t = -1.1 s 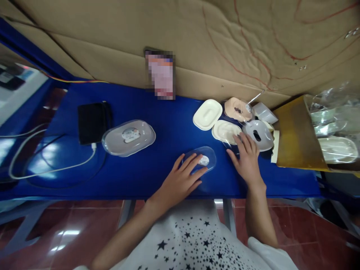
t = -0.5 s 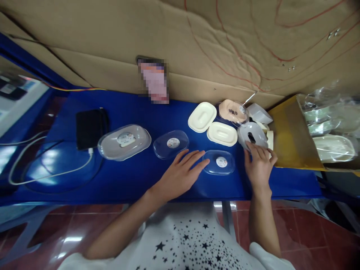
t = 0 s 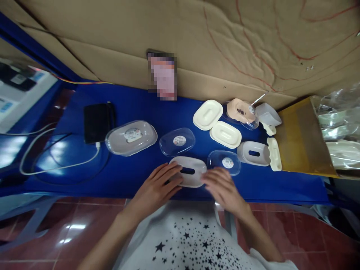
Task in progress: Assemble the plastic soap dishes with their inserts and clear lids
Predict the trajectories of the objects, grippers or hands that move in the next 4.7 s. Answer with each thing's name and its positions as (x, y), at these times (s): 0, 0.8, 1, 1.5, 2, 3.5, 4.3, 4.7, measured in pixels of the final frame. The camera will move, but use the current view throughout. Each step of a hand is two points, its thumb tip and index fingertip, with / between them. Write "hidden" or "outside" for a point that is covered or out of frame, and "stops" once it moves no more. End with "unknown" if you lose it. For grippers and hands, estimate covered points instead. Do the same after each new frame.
clear oval lid with sticker: (224, 162) (224, 162) (224, 162) (224, 162) (223, 162) (182, 176) (183, 176) (158, 177)
grey slotted soap dish: (188, 171) (169, 174) (174, 179) (175, 184) (173, 176) (180, 180) (181, 180) (157, 179)
cream oval soap dish insert: (226, 134) (194, 173) hidden hidden hidden hidden hidden hidden
left hand: (178, 185)/(184, 180) (169, 189)/(165, 177) (173, 190)/(171, 180) (170, 198)/(174, 183) (168, 192)/(167, 171) (180, 190)/(179, 165) (180, 192)/(179, 165) (155, 193)/(149, 172)
right hand: (211, 180)/(201, 176) (198, 190)/(187, 187) (198, 195)/(192, 187) (195, 189)/(182, 185) (219, 175)/(221, 155) (187, 190)/(175, 176) (185, 190)/(176, 175) (186, 164)/(179, 144)

